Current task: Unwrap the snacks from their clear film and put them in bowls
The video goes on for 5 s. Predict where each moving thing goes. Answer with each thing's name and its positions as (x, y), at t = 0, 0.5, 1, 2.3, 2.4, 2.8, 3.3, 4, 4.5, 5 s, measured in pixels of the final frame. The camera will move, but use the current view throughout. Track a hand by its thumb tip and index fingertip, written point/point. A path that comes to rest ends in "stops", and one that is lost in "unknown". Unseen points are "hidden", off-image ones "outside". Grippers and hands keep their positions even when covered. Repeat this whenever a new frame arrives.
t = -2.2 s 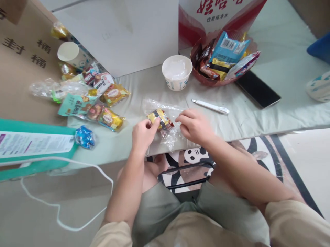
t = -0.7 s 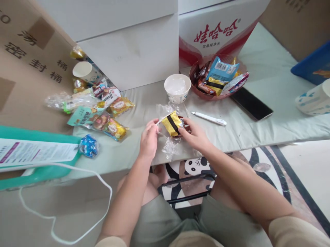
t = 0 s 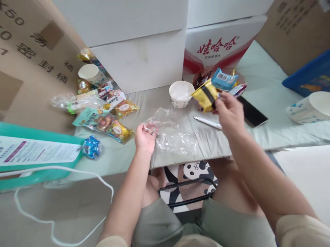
yellow, black and brown snack packets: (206, 96) (208, 83) stops
clear plastic film: (170, 134) (178, 140) (173, 137) (178, 140) (179, 142) (181, 138) (182, 134) (181, 132) (179, 139) (174, 138)
left hand: (144, 123)/(144, 128) (153, 123)/(153, 132) (139, 119)/(141, 127) (156, 135)/(150, 124) (154, 132)/(146, 121) (158, 133)/(154, 129) (152, 129)/(149, 126) (151, 131)/(150, 132) (149, 133)/(153, 133) (153, 132)/(150, 122)
right hand: (212, 97)/(210, 94) (189, 128)/(195, 108) (195, 131)/(199, 135) (199, 121)/(201, 111) (197, 129)/(200, 116) (200, 130)/(205, 129) (202, 126)/(207, 124) unknown

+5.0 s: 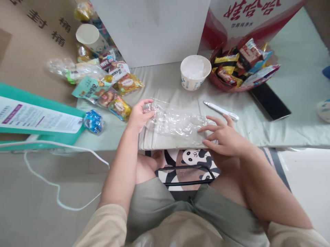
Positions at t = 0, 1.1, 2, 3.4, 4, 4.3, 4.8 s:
clear plastic film: (178, 122) (188, 112) (178, 124) (192, 113) (193, 81) (203, 66) (200, 65)
left hand: (156, 113)/(153, 102) (171, 105)/(174, 104) (173, 125)/(173, 124) (171, 110)/(171, 111) (195, 82)/(192, 81) (199, 69)/(203, 64) (196, 75)/(199, 70)
right hand: (205, 141)/(208, 148) (193, 110)/(197, 112) (192, 121)/(192, 123) (206, 114)/(204, 112) (217, 101)/(215, 99) (211, 101)/(208, 100) (207, 101)/(204, 103)

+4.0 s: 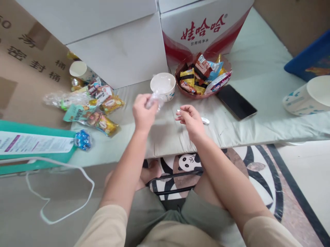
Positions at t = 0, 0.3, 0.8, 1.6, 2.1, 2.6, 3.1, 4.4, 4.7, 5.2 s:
clear plastic film: (157, 98) (169, 82) (166, 82) (162, 81) stops
yellow and blue snack packets: (107, 126) hidden hidden (101, 129) (145, 123) (141, 125) (151, 131) (152, 129) (154, 130) (155, 133)
clear plastic film: (108, 126) hidden hidden (104, 129) (146, 122) (143, 124) (153, 130) (155, 128) (155, 130) (157, 142)
white utility knife: (201, 119) (201, 119) (201, 119) (201, 119) (180, 119) (174, 122) (197, 113) stops
left hand: (157, 99)/(155, 98) (166, 85)/(168, 81) (169, 89)/(169, 84) (106, 130)/(102, 122) (137, 117)/(139, 116) (128, 117)/(134, 116) (144, 124)/(138, 114) (134, 124)/(133, 126) (137, 132)/(137, 131) (146, 145)/(145, 143)
right hand: (177, 113)/(179, 110) (173, 113)/(173, 112) (170, 114)/(170, 115) (170, 119)/(172, 118) (177, 121)/(176, 118) (174, 123)/(173, 123) (183, 119)/(180, 112) (180, 124)/(178, 123) (171, 124)/(170, 118) (169, 145)/(176, 151)

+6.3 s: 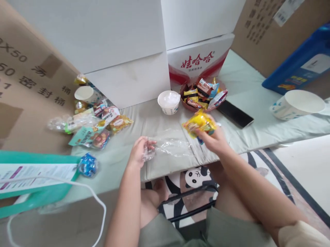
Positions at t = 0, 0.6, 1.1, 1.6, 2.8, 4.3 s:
yellow and blue snack packets: (200, 125) (208, 62) (189, 77) (182, 81) (190, 79) (190, 79)
clear plastic film: (168, 148) (171, 140) (172, 142) (168, 147) (173, 145) (164, 146)
left hand: (149, 138)/(146, 141) (154, 133)/(150, 137) (154, 135)/(150, 139) (152, 140)/(149, 143) (149, 139)/(151, 139) (133, 133)/(137, 143)
right hand: (194, 128)/(194, 117) (203, 67)/(202, 65) (190, 71)/(193, 76) (185, 93)/(176, 92) (192, 123)/(192, 125) (197, 147)/(196, 153)

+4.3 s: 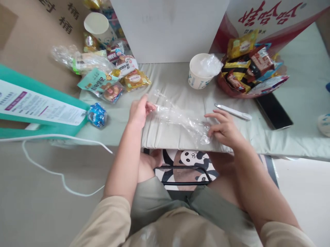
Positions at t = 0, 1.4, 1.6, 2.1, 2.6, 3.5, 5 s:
clear plastic film: (180, 120) (187, 110) (185, 113) (188, 121) (186, 115) (172, 81) (212, 53)
red plastic snack bowl: (250, 75) (250, 75) (250, 75) (250, 75) (250, 75) (250, 75) (270, 69)
white paper bowl with blue pattern: (202, 72) (202, 72) (202, 72) (202, 72) (202, 72) (202, 72) (216, 56)
left hand: (150, 94)/(152, 107) (184, 109)/(182, 110) (181, 111)/(183, 107) (172, 116)/(181, 117) (183, 116)/(180, 111) (173, 85)/(168, 81) (219, 66)/(217, 68)
right hand: (215, 132)/(210, 137) (192, 109)/(196, 111) (193, 110)/(189, 109) (207, 106)/(203, 106) (195, 110)/(198, 109) (213, 100)/(210, 96) (253, 90)/(252, 91)

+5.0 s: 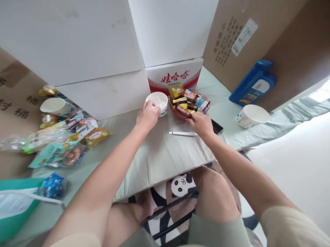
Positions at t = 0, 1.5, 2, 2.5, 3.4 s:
clear plastic film: (157, 101) (214, 66) stops
red plastic snack bowl: (188, 106) (212, 87) (213, 84) (214, 84) (209, 71)
white paper bowl with blue pattern: (158, 104) (214, 70) (214, 70) (214, 70) hidden
left hand: (158, 112)/(159, 113) (184, 109)/(184, 105) (183, 110)/(183, 105) (183, 110)/(183, 106) (206, 88)/(205, 83)
right hand: (188, 119)/(189, 119) (216, 100)/(217, 95) (222, 69)/(218, 69) unknown

